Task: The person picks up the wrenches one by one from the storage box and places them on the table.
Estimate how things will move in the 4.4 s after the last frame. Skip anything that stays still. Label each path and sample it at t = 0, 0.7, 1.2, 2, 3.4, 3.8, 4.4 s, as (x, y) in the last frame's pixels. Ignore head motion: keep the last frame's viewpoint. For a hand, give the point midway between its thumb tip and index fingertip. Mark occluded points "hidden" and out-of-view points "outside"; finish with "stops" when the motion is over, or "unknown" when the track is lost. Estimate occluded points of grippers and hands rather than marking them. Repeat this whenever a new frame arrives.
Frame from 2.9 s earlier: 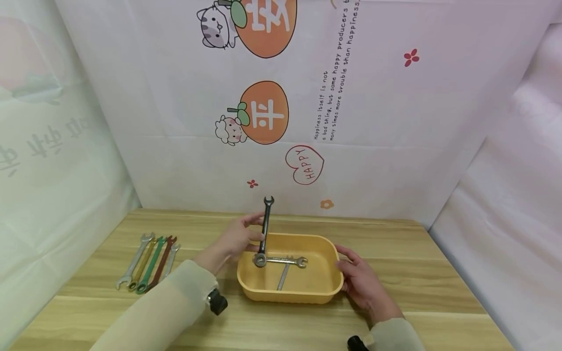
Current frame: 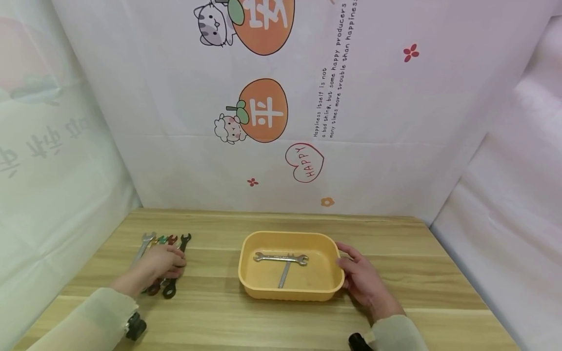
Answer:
silver double open-end wrench: (281, 258) (281, 258) (281, 258) (281, 258) (283, 258) (283, 254) (279, 247)
left hand: (189, 259) (221, 233) (276, 231) (296, 239) (292, 260) (289, 256) (288, 243)

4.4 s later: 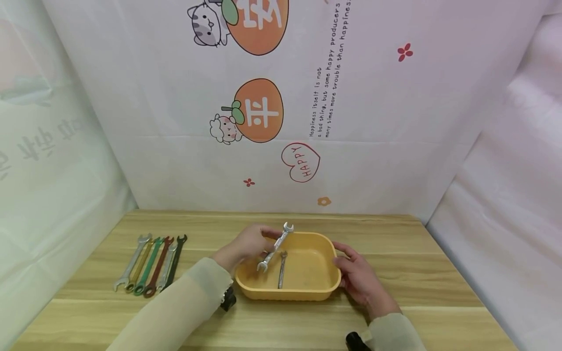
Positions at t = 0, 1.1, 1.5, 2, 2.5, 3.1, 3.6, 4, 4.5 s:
silver double open-end wrench: (276, 247) (244, 236) (208, 231) (191, 254) (187, 266) stops
left hand: (285, 243) (252, 225) (213, 222) (197, 244) (193, 257) (192, 255) (196, 256) (194, 253) (221, 216)

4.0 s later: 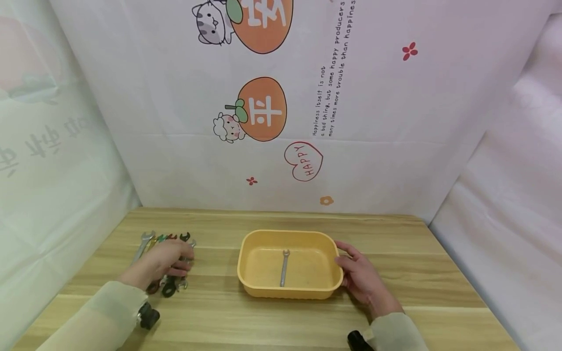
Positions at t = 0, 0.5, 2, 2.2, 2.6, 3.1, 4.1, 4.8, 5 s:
small silver combination wrench: (284, 268) (284, 268) (284, 268) (283, 268) (283, 268) (281, 265) (278, 263) (274, 248) (259, 235)
left hand: (197, 251) (224, 215) (290, 253) (290, 261) (291, 263) (283, 268) (286, 259) (282, 239) (266, 225)

